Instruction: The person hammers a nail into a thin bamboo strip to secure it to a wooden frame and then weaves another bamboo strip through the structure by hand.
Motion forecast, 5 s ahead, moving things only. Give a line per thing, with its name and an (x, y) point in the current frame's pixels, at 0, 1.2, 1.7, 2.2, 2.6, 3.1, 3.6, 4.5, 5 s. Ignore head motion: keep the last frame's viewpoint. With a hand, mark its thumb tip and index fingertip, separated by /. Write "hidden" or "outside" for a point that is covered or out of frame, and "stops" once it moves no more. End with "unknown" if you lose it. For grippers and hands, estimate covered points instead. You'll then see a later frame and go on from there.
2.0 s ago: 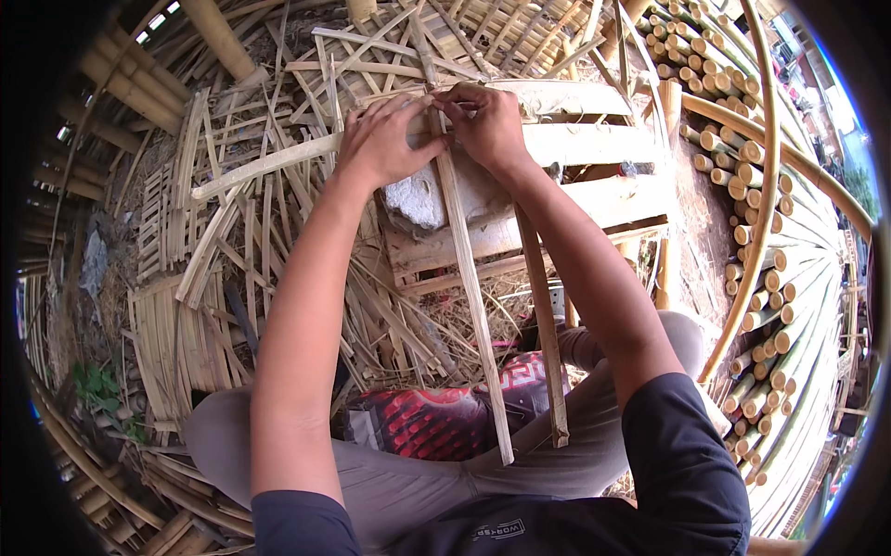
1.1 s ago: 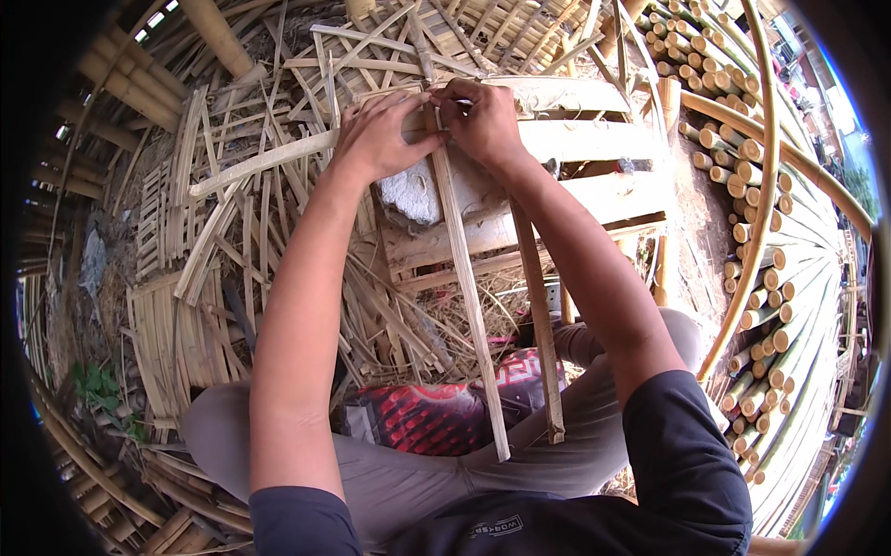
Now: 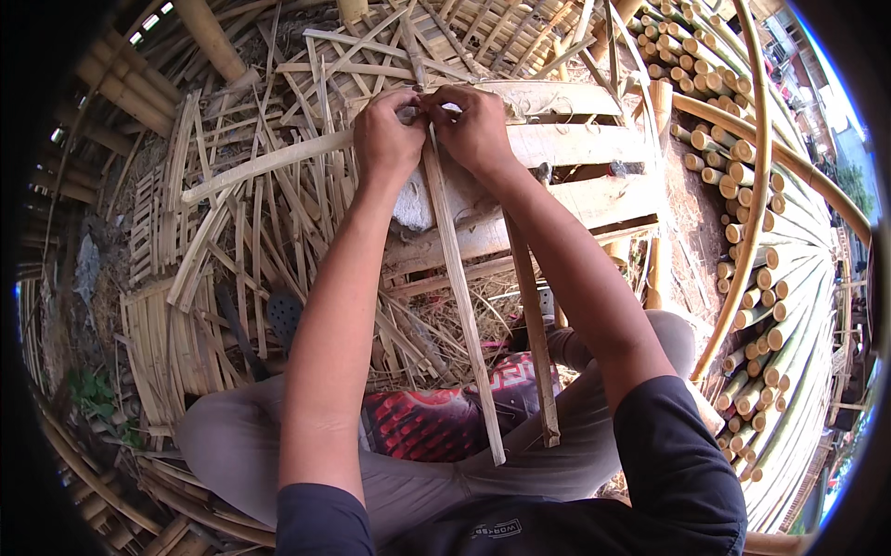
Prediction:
hammer with wooden handle: (544, 178) (544, 178) (544, 178) (597, 165) (498, 100) (494, 102) (485, 117) stops
left hand: (421, 110)/(414, 95) (430, 111)/(417, 113) stops
right hand: (432, 107)/(424, 100) (538, 66)/(535, 65) (536, 248)/(560, 255) (598, 187)/(597, 207) (529, 143)/(534, 131) (519, 148)/(525, 136) (518, 157)/(525, 147) (515, 151)/(520, 139) (512, 155)/(521, 148)

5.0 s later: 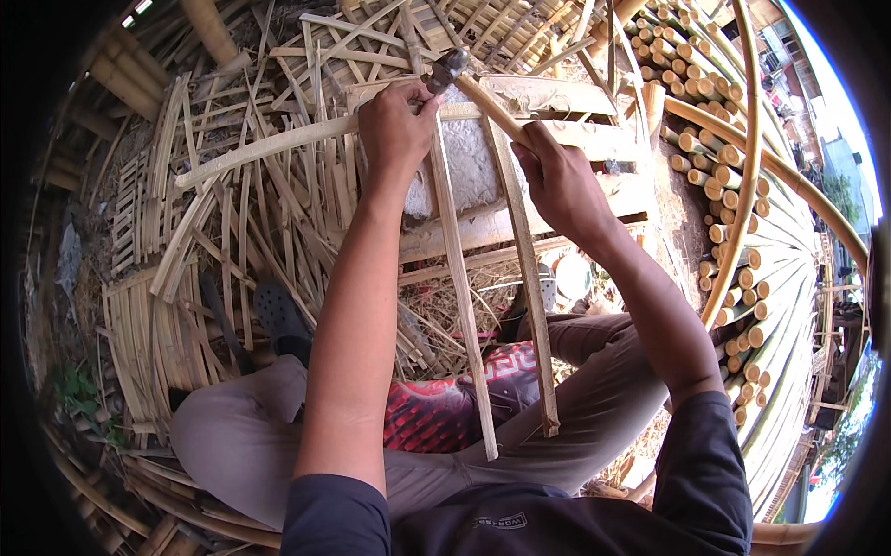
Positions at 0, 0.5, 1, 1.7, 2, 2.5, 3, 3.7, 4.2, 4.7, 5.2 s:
hammer with wooden handle: (491, 107) (491, 112) (533, 105) (552, 105) (520, 137) (482, 163) (468, 172) (483, 174) (554, 128) (571, 127) (558, 130)
frame of crossed bamboo strips: (451, 234) (452, 235) (445, 232) (439, 234) (441, 237) (448, 241) (443, 243) (450, 253) (452, 244) stops
left hand: (440, 99)/(425, 102) (439, 101)/(427, 103) (438, 101)/(423, 93) (436, 117)/(423, 100) (432, 120)/(423, 104) (434, 120)/(417, 104) (413, 139)/(398, 113) (466, 307)/(481, 329) (468, 315)/(481, 340) stops
right hand: (519, 150)/(529, 143) (523, 154)/(531, 147) (550, 150)/(556, 142) (560, 143)/(563, 136) (498, 181)/(527, 183) (452, 245)/(484, 203) (445, 247)/(472, 212) (451, 238)/(482, 210) (508, 167)/(536, 176) (525, 153)/(553, 174) (516, 158)/(544, 177)

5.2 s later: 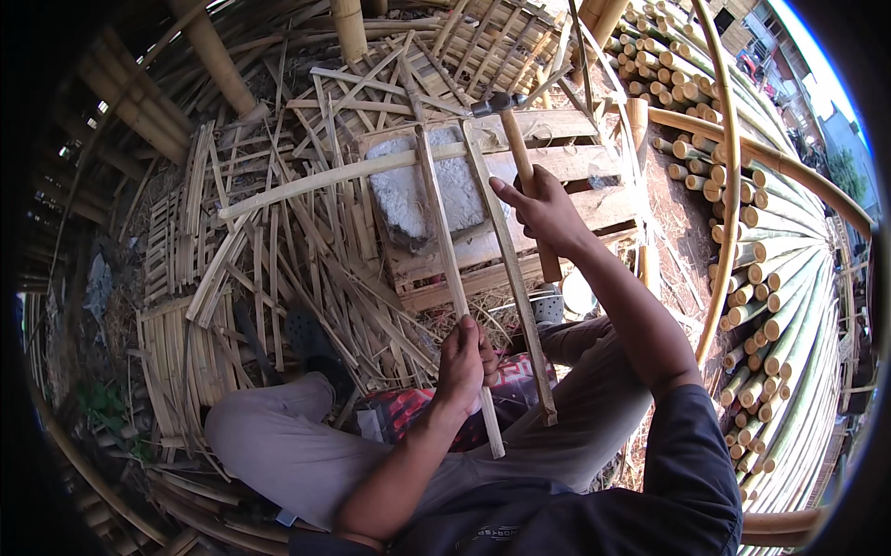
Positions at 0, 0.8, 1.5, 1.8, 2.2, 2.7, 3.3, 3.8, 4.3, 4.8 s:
hammer with wooden handle: (521, 156) (511, 158) (475, 137) (466, 138) (466, 140) (473, 127) (494, 107) (471, 139) (471, 127) (480, 138)
right hand: (491, 184)/(522, 197) (499, 182)/(512, 195) (502, 167)/(504, 152) (498, 163)/(501, 153) (494, 162)/(497, 150) (501, 152)/(504, 146) (509, 141)/(518, 142) (494, 169)/(498, 161) (494, 161)/(500, 148) (500, 169)/(507, 161)

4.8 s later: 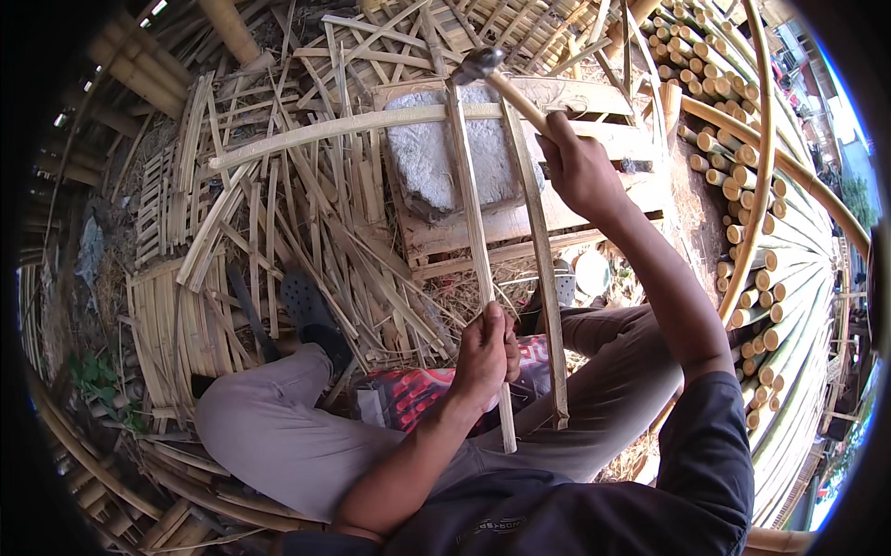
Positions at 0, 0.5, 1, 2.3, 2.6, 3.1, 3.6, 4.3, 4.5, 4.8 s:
hammer with wooden handle: (521, 103) (544, 79) (537, 76) (599, 128) (595, 122) (612, 123) (636, 126) (595, 137) (582, 143) (576, 171)
frame of crossed bamboo strips: (476, 231) (475, 229) (473, 228) (475, 229) (474, 228) (486, 229) (453, 218) (458, 217) stops
right hand: (541, 140)/(549, 132) (542, 126)/(550, 121) (548, 116)/(555, 114) (601, 150)/(600, 168) (596, 144)/(597, 163) (606, 135)/(608, 155) (626, 129)/(625, 150) (589, 149)/(593, 170) (583, 158)/(585, 180) (571, 162)/(571, 178)

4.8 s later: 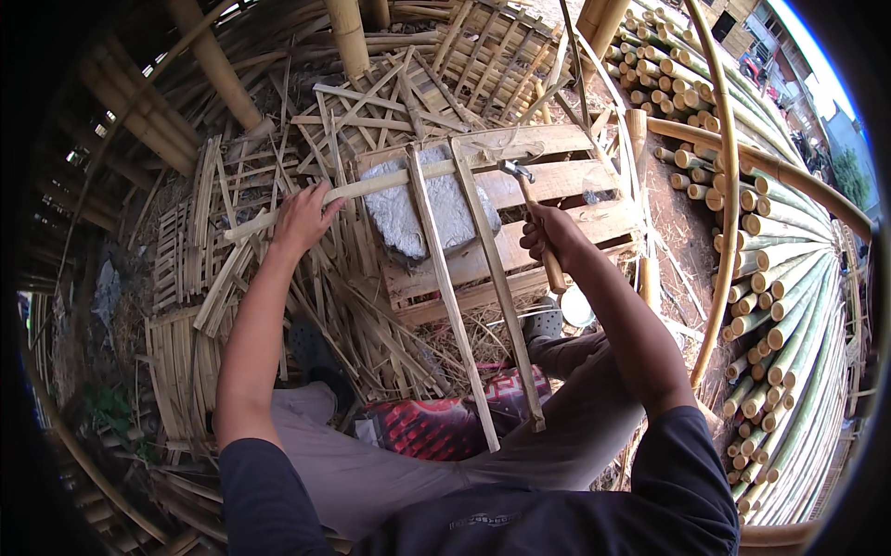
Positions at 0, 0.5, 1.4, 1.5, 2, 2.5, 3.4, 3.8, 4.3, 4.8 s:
hammer with wooden handle: (535, 211) (513, 206) (539, 194) (546, 186) (581, 199) (581, 204) (559, 217) (560, 219) (599, 158) (594, 181)
frame of crossed bamboo strips: (439, 264) (437, 264) (461, 219) (458, 230) (501, 252) (506, 251) (495, 250) (495, 250) (501, 250) (509, 243)
left hand: (340, 199)/(325, 189) (339, 201)/(326, 191) (340, 167)/(324, 162) (339, 175)/(322, 172) (363, 185)/(346, 189) (381, 190)/(361, 193) (384, 187)/(364, 177) (345, 190)/(326, 198) (347, 188)/(328, 208) (349, 186)/(331, 206)
right hand: (529, 204)/(530, 219) (511, 202)/(521, 217) (535, 188)/(537, 202) (545, 182)/(551, 199) (578, 195)/(579, 207) (580, 194)/(582, 212) (540, 235)/(545, 243) (539, 232)/(544, 241) (600, 172)/(595, 189) (594, 198)/(591, 215)

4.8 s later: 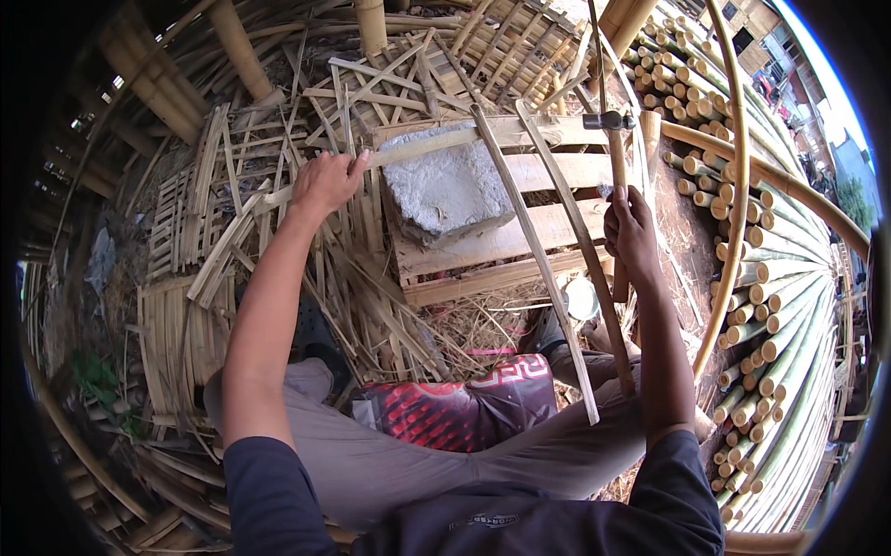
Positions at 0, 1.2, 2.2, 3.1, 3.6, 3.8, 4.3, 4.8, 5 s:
hammer with wooden handle: (618, 172) (613, 173) (520, 144) (594, 184) (586, 219) (586, 216) (590, 219) (635, 201) (634, 205)
frame of crossed bamboo strips: (526, 227) (522, 228) (527, 227) (514, 237) (516, 247) stops
left hand: (369, 155)/(346, 175) (369, 154)/(347, 174) (371, 154)/(353, 172) (370, 157)/(346, 174) (378, 165)/(369, 147) (376, 165)/(370, 149) (379, 164)/(371, 150) (312, 148)/(290, 139) (339, 287)/(325, 291)
right hand: (618, 189)/(613, 205) (613, 190)/(608, 208) (533, 156)/(541, 156) (589, 210)/(607, 215) (558, 272)/(595, 244) (564, 270)/(596, 244) (566, 266)/(599, 245) (603, 224)/(630, 235) (610, 218)/(629, 234)

